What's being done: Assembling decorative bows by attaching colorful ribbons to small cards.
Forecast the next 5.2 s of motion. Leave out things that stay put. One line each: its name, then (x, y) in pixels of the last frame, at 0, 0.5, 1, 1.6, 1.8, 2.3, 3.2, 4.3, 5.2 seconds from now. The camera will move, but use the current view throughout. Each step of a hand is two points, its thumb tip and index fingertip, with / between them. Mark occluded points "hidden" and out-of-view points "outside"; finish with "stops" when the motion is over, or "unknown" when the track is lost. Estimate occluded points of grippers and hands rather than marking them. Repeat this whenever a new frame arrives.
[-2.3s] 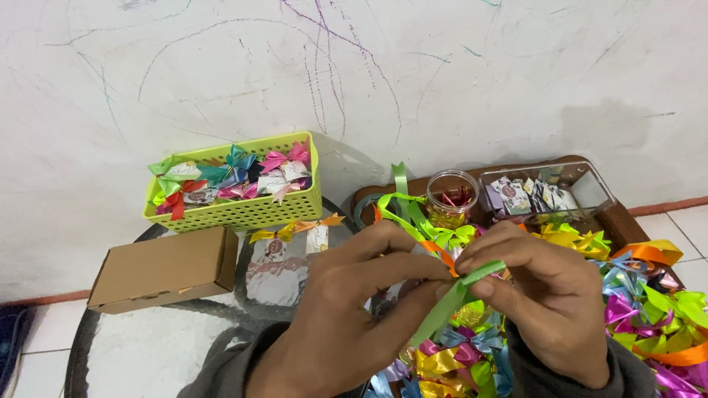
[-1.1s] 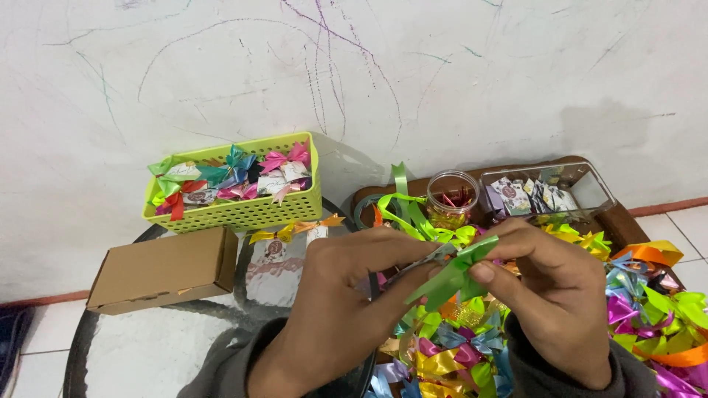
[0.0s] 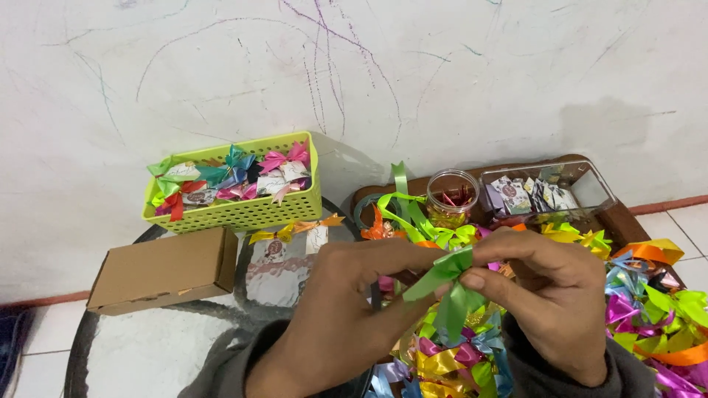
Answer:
green ribbon bow with white printed card: (455, 277) (452, 281) (452, 279) (445, 275) (447, 272) (446, 273) (444, 275) (428, 258) (433, 250)
left hand: (448, 284)/(456, 273) (463, 308)/(457, 252) (464, 309)/(459, 242) (449, 281)/(450, 244) (449, 275)/(439, 262) (440, 265)/(436, 255) (441, 274)/(427, 286) (432, 259)/(428, 258) (435, 250)/(424, 263)
right hand: (466, 274)/(472, 257) (467, 271)/(474, 264) (467, 273)/(471, 256) (458, 269)/(464, 266) (464, 265)/(469, 266) (461, 272)/(460, 269) (460, 268)/(460, 274) (442, 275)/(444, 251) (465, 285)/(460, 233)

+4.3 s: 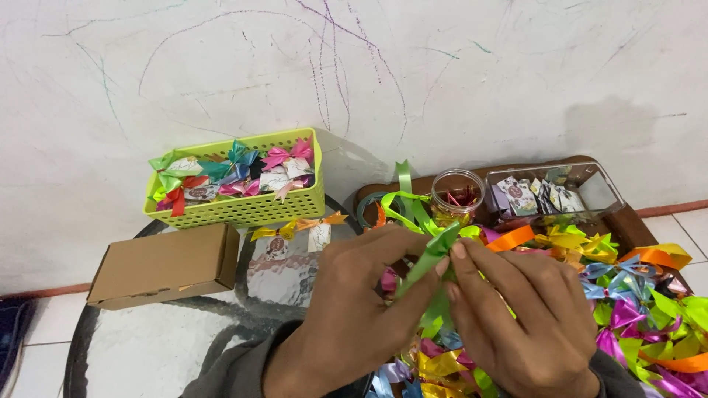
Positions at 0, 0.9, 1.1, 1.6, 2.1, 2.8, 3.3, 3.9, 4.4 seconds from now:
green ribbon bow with white printed card: (437, 261) (446, 255) (455, 264) (466, 276) (430, 284) (280, 276) stops
left hand: (442, 262)/(437, 261) (446, 253)/(434, 267) (457, 266)/(452, 267) (470, 325)/(465, 297) (423, 275)/(424, 270) (283, 265)/(279, 274) (270, 263)/(271, 273) (256, 262)/(266, 269) (255, 264)/(260, 270)
right hand: (452, 278)/(454, 254) (476, 291)/(472, 236) (487, 270)/(473, 242) (470, 275)/(473, 261) (457, 272)/(448, 248) (481, 267)/(469, 250) (485, 275)/(470, 260) (482, 301)/(466, 288) (478, 318)/(466, 299)

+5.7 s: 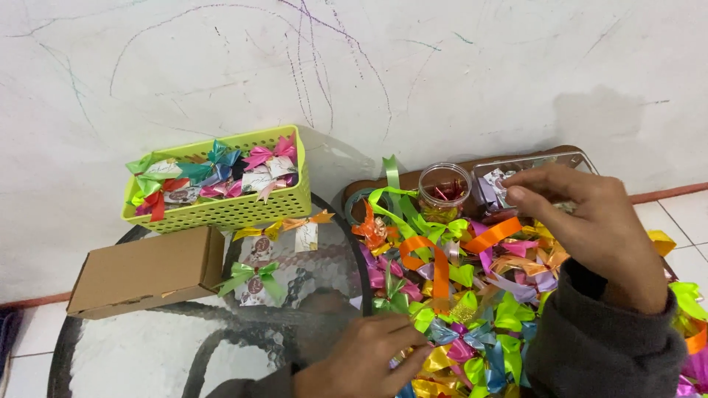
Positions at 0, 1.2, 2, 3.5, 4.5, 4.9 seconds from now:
green ribbon bow: (392, 296) (396, 289) (446, 259) (408, 241) stops
left hand: (429, 349)/(426, 348) (402, 313)/(411, 307) (402, 308)/(411, 303) (400, 261)/(395, 263) (399, 262)/(399, 265) (399, 261)/(399, 266)
right hand: (512, 195)/(503, 188) (410, 299)/(403, 292) (475, 267)/(516, 262) (538, 183)/(550, 178) (536, 198)/(555, 202) (543, 189)/(552, 188)

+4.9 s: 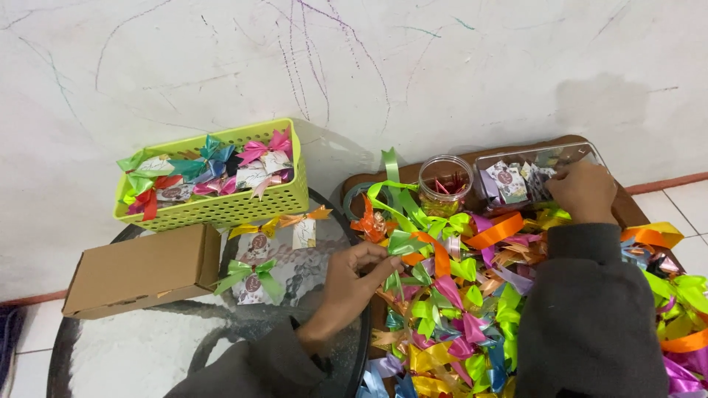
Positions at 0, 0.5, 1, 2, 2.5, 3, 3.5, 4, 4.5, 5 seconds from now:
green ribbon bow: (404, 244) (403, 245) (404, 246) (385, 197) (422, 216) (464, 254) (448, 253) (459, 249) (470, 246) (477, 264)
small purple card: hidden (551, 159) (560, 157) (484, 213) (483, 202) (442, 230) (445, 226) (448, 219) (445, 213) (455, 231)
left hand: (398, 258)/(398, 263) (398, 260)/(397, 264) (398, 260)/(397, 260) (373, 219)/(376, 221) (401, 251)/(397, 224) (453, 281)/(439, 271) (431, 260)/(442, 254) (435, 263)/(440, 247) (446, 260)/(441, 251) (450, 258)/(427, 220)
right hand: (546, 181)/(556, 179) (564, 178)/(562, 178) (586, 153)/(582, 155) (509, 213)/(501, 173) (518, 217)/(500, 213) (468, 251)/(462, 248) (473, 244)/(460, 250) (451, 254)/(455, 243) (452, 259)/(456, 244) (475, 268)/(477, 258)

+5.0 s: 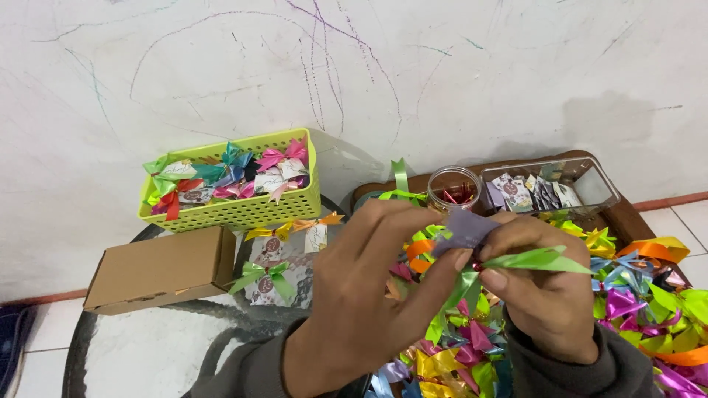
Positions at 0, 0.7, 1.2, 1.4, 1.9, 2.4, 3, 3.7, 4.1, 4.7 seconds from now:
green ribbon bow: (485, 265) (477, 243) (490, 250) (518, 265) (470, 260) (466, 251) (451, 267) (455, 260) (455, 258) (458, 266)
small purple card: (465, 232) (477, 222) (471, 222) (441, 215) (461, 240) (453, 230) (463, 233) (462, 233) (464, 233) hidden
left hand: (460, 254)/(439, 220) (452, 250)/(461, 235) (435, 237)/(442, 228) (422, 232)/(423, 224) (457, 254)/(453, 250) (449, 247)/(450, 233) (446, 241)/(456, 236) (445, 245)/(457, 242) (445, 243)/(444, 238) (455, 255)/(464, 249)
right hand: (483, 269)/(485, 260) (483, 246)/(474, 237) (489, 253)/(495, 239) (514, 250)/(524, 241) (463, 273)/(470, 263) (462, 257)/(466, 263) (459, 252)/(463, 259) (466, 258)/(465, 249) (465, 258)/(464, 249) (478, 261)/(490, 258)

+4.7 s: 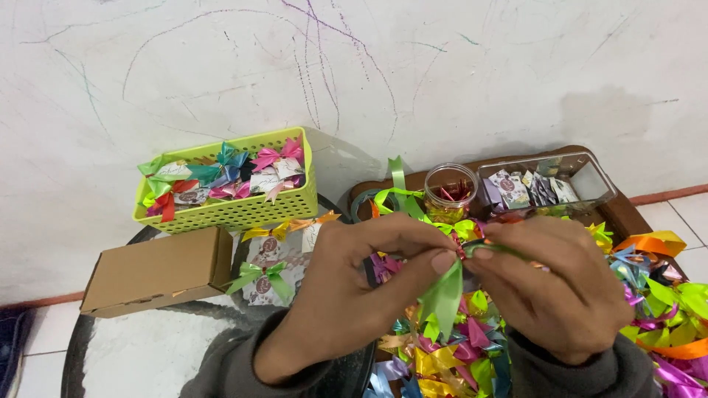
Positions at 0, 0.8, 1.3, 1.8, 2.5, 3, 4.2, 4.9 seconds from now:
green ribbon bow: (454, 265) (446, 267) (449, 259) (456, 260) (452, 255) (451, 250) (455, 253) (450, 267)
small purple card: hidden hidden (449, 251) (452, 275) (453, 272) (456, 262) (449, 256) (433, 259)
left hand: (449, 255)/(459, 248) (453, 267)/(462, 252) (453, 269)/(446, 242) (453, 263)/(450, 266) (455, 265)/(454, 254) (448, 257)/(443, 248) (444, 255)/(449, 223) (433, 239)/(442, 240)
right hand: (473, 260)/(486, 256) (468, 272)/(473, 262) (459, 269)/(480, 253) (464, 266)/(489, 250) (457, 262)/(484, 239) (480, 257)/(491, 234) (476, 255)/(485, 239) (467, 268)/(477, 250)

